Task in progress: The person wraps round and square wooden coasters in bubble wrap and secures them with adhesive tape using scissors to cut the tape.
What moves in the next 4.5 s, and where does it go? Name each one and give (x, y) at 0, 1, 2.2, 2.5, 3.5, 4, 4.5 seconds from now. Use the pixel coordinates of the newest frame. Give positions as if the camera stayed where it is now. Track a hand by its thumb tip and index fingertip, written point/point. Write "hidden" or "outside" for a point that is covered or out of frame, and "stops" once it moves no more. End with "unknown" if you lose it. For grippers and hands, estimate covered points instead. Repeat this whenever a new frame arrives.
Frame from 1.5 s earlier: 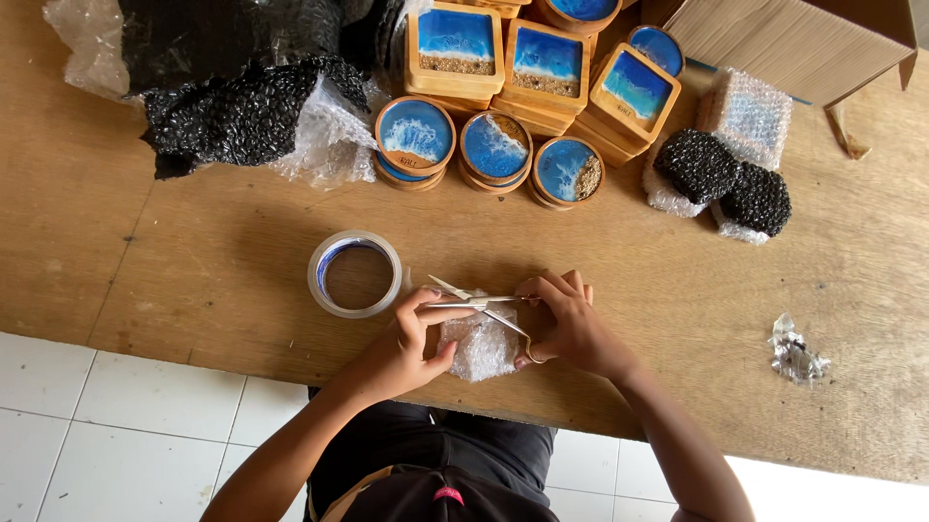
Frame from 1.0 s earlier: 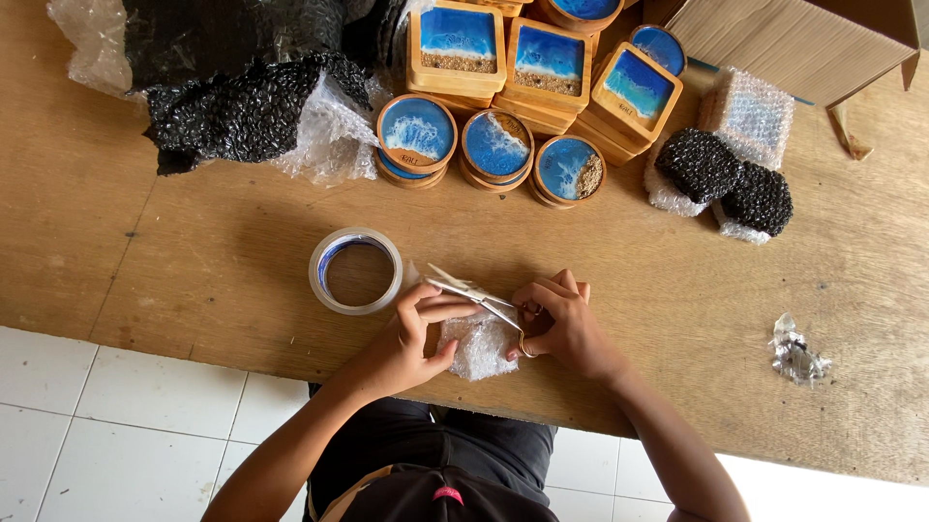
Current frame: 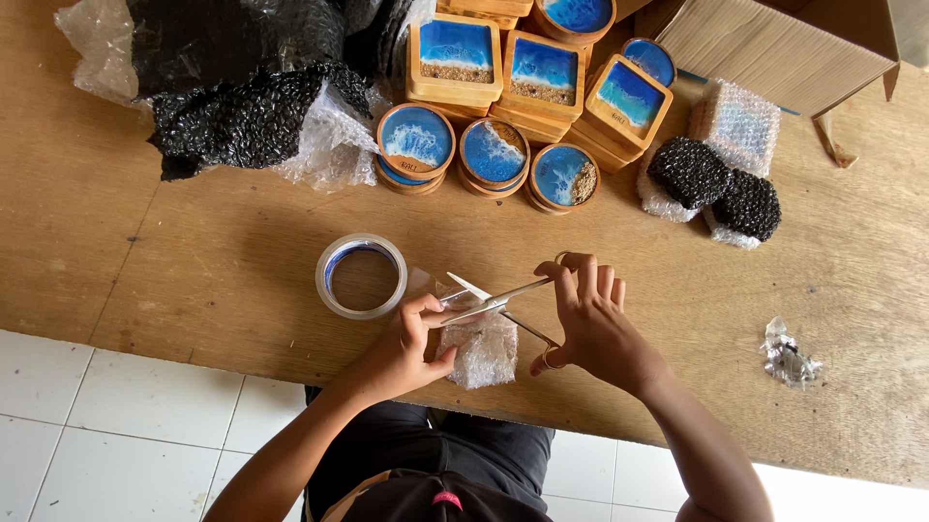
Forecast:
steel scissors with gold handles: (495, 302) (570, 269) (580, 272) stops
round coaster in clear bubble wrap: (480, 347) (479, 347) (475, 350) (480, 351) (508, 342) stops
piece of clear adhesive tape: hidden hidden (503, 220) (529, 246) (522, 270) (519, 281) (522, 287)
left hand: (451, 350)/(438, 314) (448, 350)/(437, 309) (447, 353)/(438, 311) (453, 355)/(452, 321) (494, 332)/(510, 307) (501, 298)/(491, 270) (510, 286)/(501, 267)
right hand: (537, 383)/(542, 270) (604, 315)/(610, 273) (527, 222)/(538, 225) (532, 249)/(541, 244) (508, 316)/(539, 285) (513, 307)/(546, 274) (521, 300)/(541, 281)

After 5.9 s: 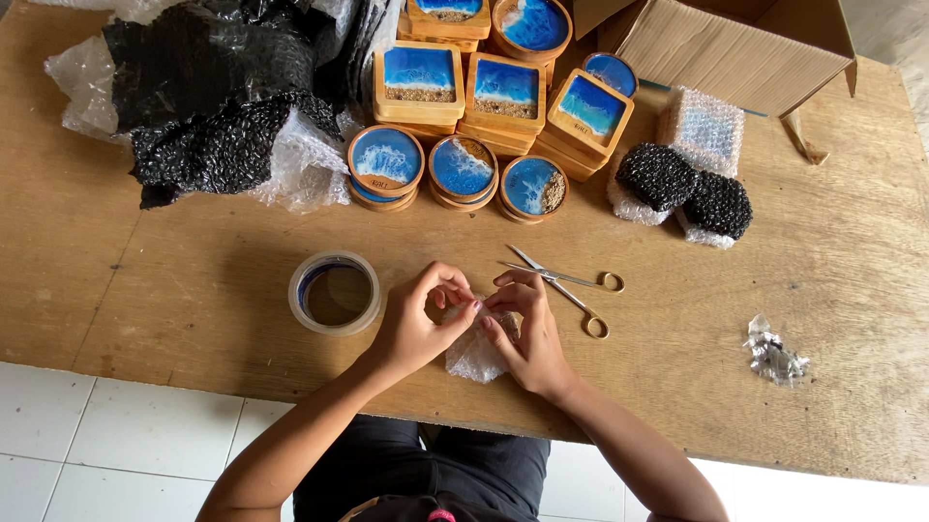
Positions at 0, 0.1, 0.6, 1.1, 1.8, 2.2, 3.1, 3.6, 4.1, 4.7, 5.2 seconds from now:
round coaster in clear bubble wrap: (479, 348) (479, 348) (484, 337) (481, 327) (491, 322) (489, 322) (504, 330) (497, 334) (504, 360) stops
left hand: (474, 304)/(464, 289) (476, 306)/(468, 291) (473, 351)/(464, 338) (463, 327)/(449, 285) (472, 321)/(472, 309) (457, 304)/(457, 297) (490, 341)/(479, 308) (490, 333)/(479, 336) (484, 335)/(477, 347) (481, 354)/(477, 358) (470, 367)/(480, 354)
right hand: (485, 318)/(501, 296) (485, 315)/(495, 297) (512, 299)/(510, 297) (492, 315)/(549, 259) (512, 299)/(558, 265) (515, 297)/(559, 265) (526, 340)/(575, 321) (524, 338)/(593, 317) (524, 328)/(598, 313) (505, 309)/(542, 275) (513, 336)/(531, 317)

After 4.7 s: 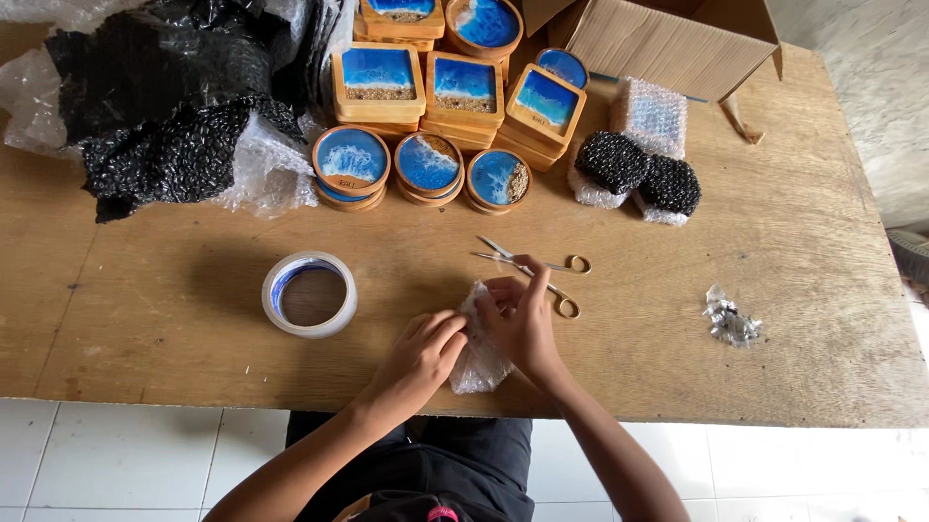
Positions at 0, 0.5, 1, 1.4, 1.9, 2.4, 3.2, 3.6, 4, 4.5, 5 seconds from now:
round coaster in clear bubble wrap: (479, 344) (478, 351) (478, 351) (477, 335) (473, 327) (478, 326) (483, 325) (479, 325) (479, 324) (484, 323) (489, 323)
left hand: (460, 343)/(457, 347) (451, 358)/(460, 344) (447, 346)/(464, 327) (452, 358)/(467, 326) (450, 366)/(475, 346) (469, 346)/(475, 328) (470, 350)/(471, 322) (466, 349)/(464, 337) (465, 342)/(463, 336) (469, 328)/(499, 311) (479, 330)/(495, 313)
right hand: (480, 299)/(513, 263) (490, 324)/(505, 304) (471, 383)/(491, 340) (484, 361)/(489, 327) (504, 333)/(510, 297) (498, 332)/(501, 329) (470, 334)/(489, 338) (468, 334)/(488, 337) (478, 339)/(488, 336) (481, 340)/(489, 338) (489, 331)/(494, 330)

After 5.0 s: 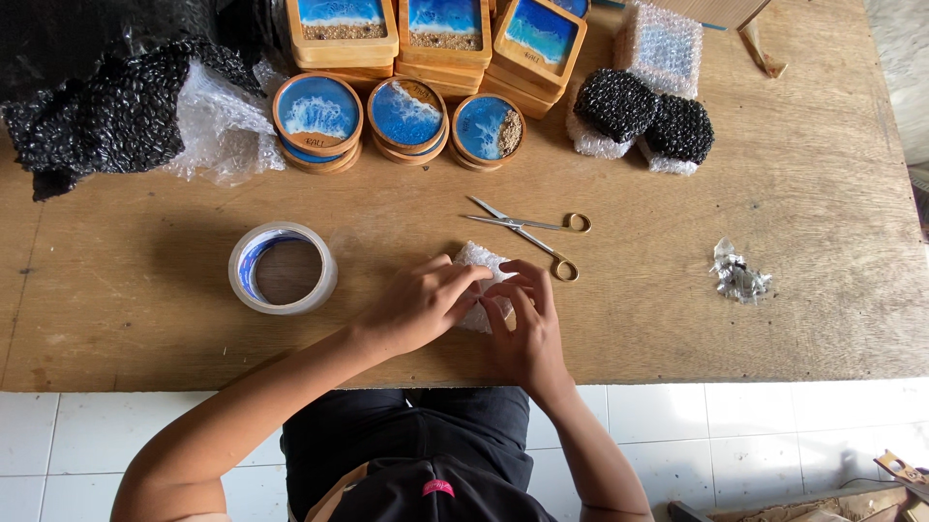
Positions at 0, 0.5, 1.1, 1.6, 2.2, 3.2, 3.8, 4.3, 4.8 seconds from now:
left hand: (473, 295)/(490, 278) (477, 291)/(489, 286) (479, 292)/(485, 288) (477, 291)/(481, 278) (478, 272)/(480, 265) (489, 293)/(495, 272) (496, 382)/(491, 275) (500, 395)/(476, 268) (493, 397)/(473, 289)
right hand: (484, 297)/(489, 296) (508, 291)/(506, 277) (505, 295)/(497, 292) (497, 290)/(497, 292) (496, 290)/(503, 287) (503, 292)/(500, 287) (482, 325)/(486, 278) (488, 308)/(481, 269) (491, 317)/(512, 271)

